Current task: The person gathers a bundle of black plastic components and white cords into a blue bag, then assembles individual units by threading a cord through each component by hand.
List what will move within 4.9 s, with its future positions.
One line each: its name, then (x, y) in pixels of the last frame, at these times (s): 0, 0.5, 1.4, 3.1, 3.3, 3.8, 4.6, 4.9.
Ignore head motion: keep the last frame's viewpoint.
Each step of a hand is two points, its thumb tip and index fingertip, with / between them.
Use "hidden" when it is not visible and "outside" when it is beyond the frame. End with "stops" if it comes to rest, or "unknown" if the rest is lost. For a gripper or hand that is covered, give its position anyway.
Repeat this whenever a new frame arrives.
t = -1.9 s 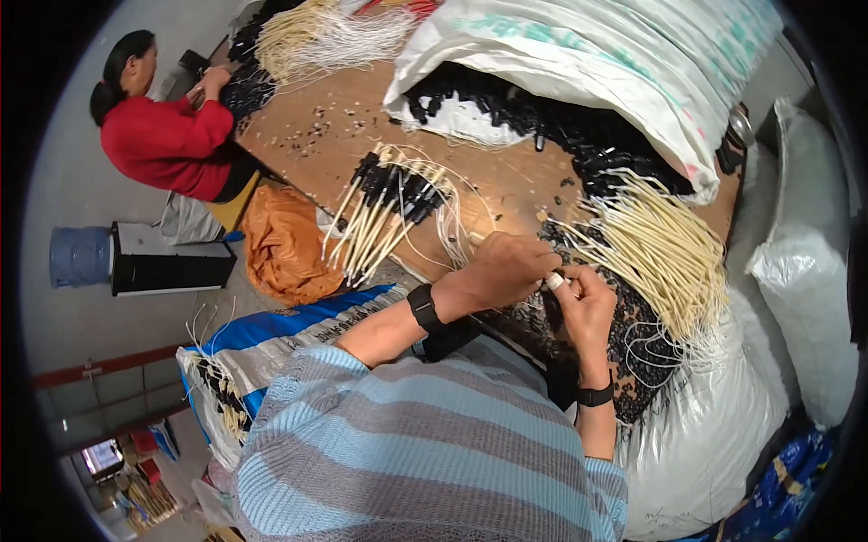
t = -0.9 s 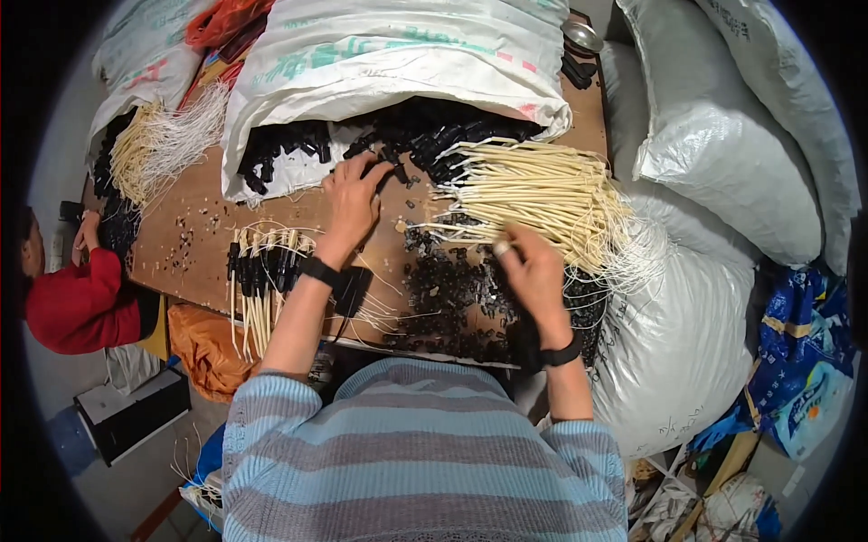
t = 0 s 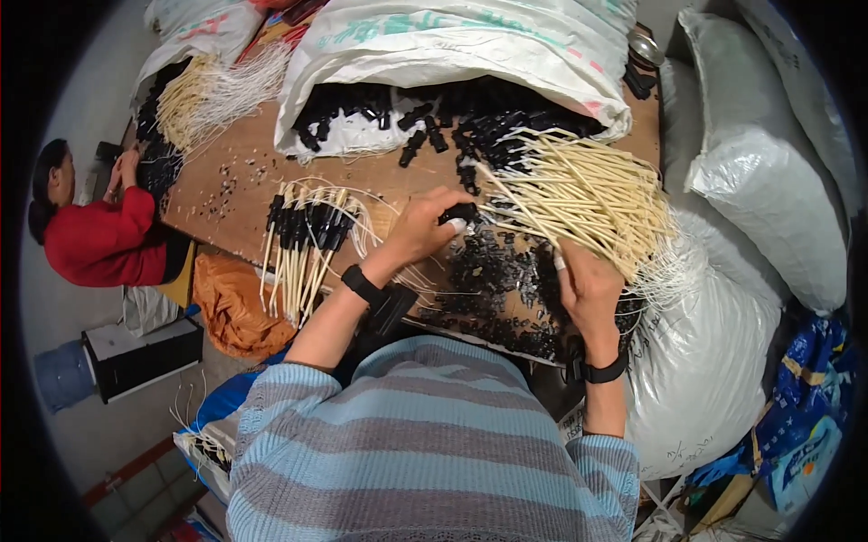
black plastic tubular component: (458, 214) (456, 252) (462, 245) (473, 271) (470, 276) (467, 280) (486, 265) (478, 258)
cream-sleeved white cord: (526, 214) (502, 275) (445, 245) (443, 268) (443, 267) (444, 265) (446, 262) (427, 252)
left hand: (456, 219)/(469, 199) (442, 257)/(479, 238) (443, 248)/(463, 233) (457, 269)/(466, 261) (459, 264)/(466, 259) (452, 275)/(465, 265) (435, 215)/(446, 196) (471, 243)/(484, 219)
right hand: (567, 261)/(566, 245) (519, 286)/(518, 272) (496, 262)/(497, 253) (488, 266)/(485, 260) (477, 278)/(474, 270) (477, 272)/(474, 266) (494, 259)/(493, 259) (481, 249)/(475, 247)

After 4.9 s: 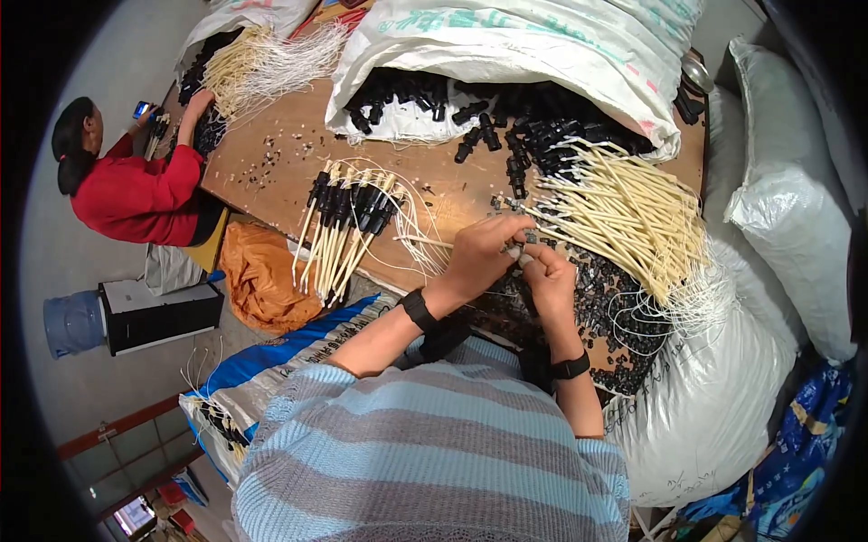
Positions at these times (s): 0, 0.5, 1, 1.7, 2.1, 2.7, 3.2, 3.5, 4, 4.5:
black plastic tubular component: (518, 263) (523, 268) (511, 258) (506, 262) (373, 209) (386, 219) stops
cream-sleeved white cord: (468, 249) (482, 259) (472, 255) (436, 257) (345, 246) (365, 260) stops
black plastic tubular component: hidden hidden hidden hidden hidden (492, 184) (474, 204) (482, 216) (493, 237) (507, 263)
cream-sleeved white cord: hidden hidden hidden hidden hidden (608, 230) (535, 247) (474, 243) (467, 248) (450, 248)
left hand: (514, 247)/(531, 224) (516, 253)/(518, 246) (501, 263)/(522, 246) (495, 263)/(512, 247) (373, 216)/(363, 195) (495, 189)/(500, 176) (470, 213)/(489, 198) (516, 265)/(531, 255) (492, 254)/(499, 238) (484, 258)/(511, 242)
right hand: (522, 254)/(516, 251) (531, 258)/(529, 257) (537, 273)/(531, 253) (512, 267)/(519, 259) (509, 263)/(510, 252) (643, 225)/(649, 217) (566, 285)/(568, 276) (544, 262)/(550, 263) (512, 276)/(517, 263) (525, 269)/(525, 256)

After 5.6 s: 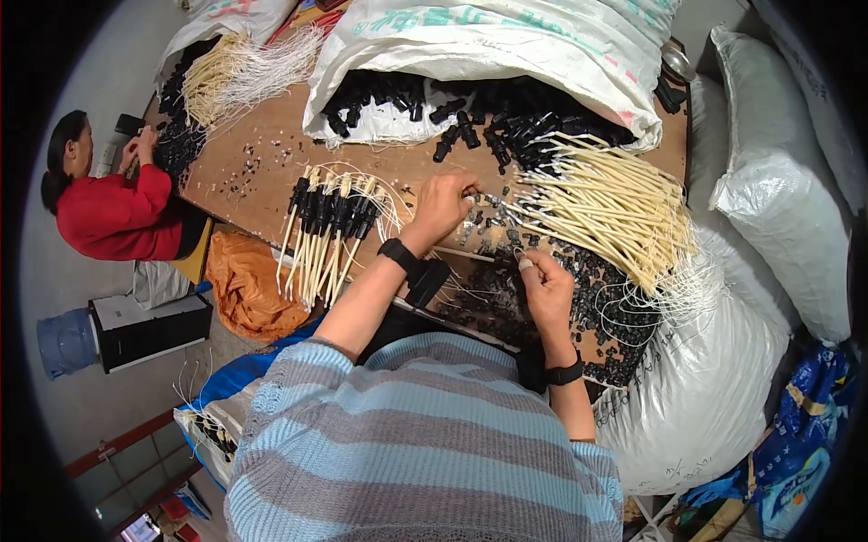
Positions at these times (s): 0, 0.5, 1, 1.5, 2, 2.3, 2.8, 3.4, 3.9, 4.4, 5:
black plastic tubular component: (509, 262) (514, 256) (506, 263) (503, 263) (514, 258) (502, 260) (486, 273) (452, 261) (443, 256) (299, 199) (287, 197)
cream-sleeved white cord: (468, 253) (467, 245) (461, 249) (453, 250) (459, 254) (436, 265) (413, 265) (383, 275) (366, 265) (284, 246) (274, 245)
left hand: (467, 198)/(477, 179) (488, 224)/(508, 196) (501, 246)/(508, 227) (497, 244)/(509, 237) (503, 265)/(526, 238) (497, 266)/(513, 248) (485, 278)/(492, 263) (452, 265)/(460, 239) (434, 257)/(447, 242) (304, 205)/(299, 187) (451, 158)/(459, 138)
right hand: (522, 260)/(519, 256) (524, 254)/(519, 254) (513, 249)/(509, 247) (512, 256)/(515, 254) (545, 264)/(539, 242) (531, 278)/(517, 249) (498, 268)/(506, 266) (484, 267)/(473, 250) (460, 259)/(465, 241) (417, 265)/(412, 250) (512, 260)/(516, 241)

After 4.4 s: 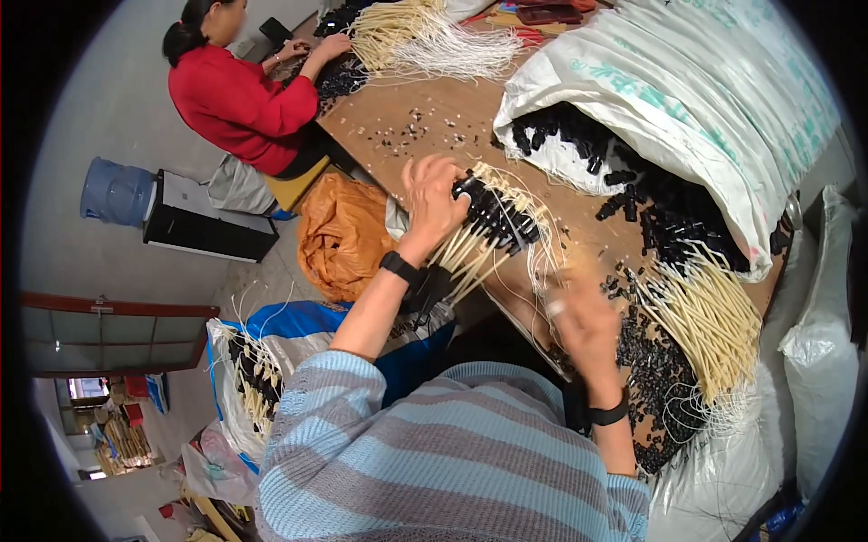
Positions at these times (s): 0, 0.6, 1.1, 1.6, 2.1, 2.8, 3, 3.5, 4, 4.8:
black plastic tubular component: (610, 207) (613, 201) (602, 257) (602, 301) (592, 261) (608, 299) (611, 312) (608, 323) (612, 330) (604, 324)
cream-sleeved white cord: hidden (670, 325) (664, 315) (615, 326) (555, 271) (553, 278) (555, 282) (568, 295) stops
left hand: (457, 194)/(460, 176) (605, 218)/(617, 203) (594, 258)/(606, 246) (592, 281)/(611, 286) (595, 282)/(601, 272) (588, 296)/(613, 290) (594, 304)/(617, 301) (601, 308)/(619, 309) (578, 251)/(595, 247) (591, 261)/(606, 255)
right hand: (561, 302)/(561, 287) (620, 329)/(630, 314) (680, 344)/(689, 332) (623, 348)/(629, 327) (670, 357)/(667, 359) (629, 323)/(630, 317) (622, 323)/(624, 316) (614, 325)/(616, 316) (623, 332)/(620, 328) (618, 324)/(611, 323)

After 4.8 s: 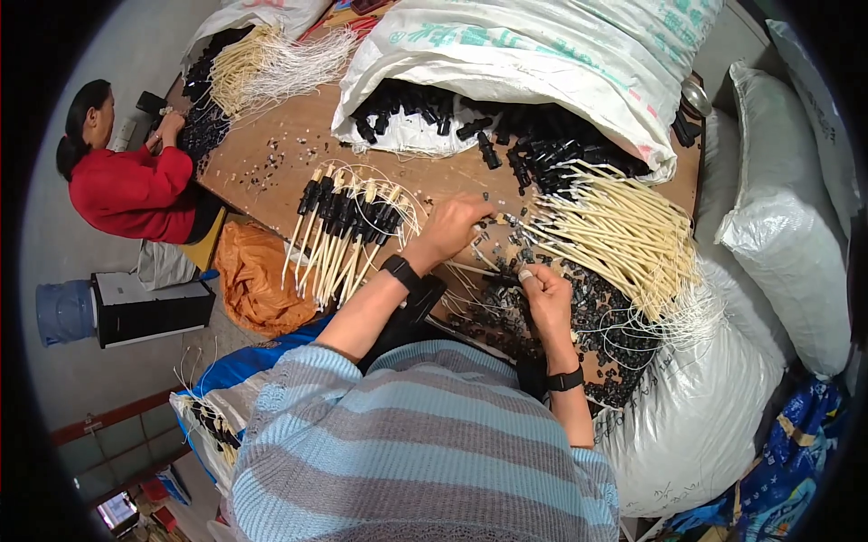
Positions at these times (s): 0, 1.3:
left hand: (474, 221)/(487, 209) (503, 275)/(526, 254)
right hand: (523, 273)/(516, 273) (553, 270)/(545, 253)

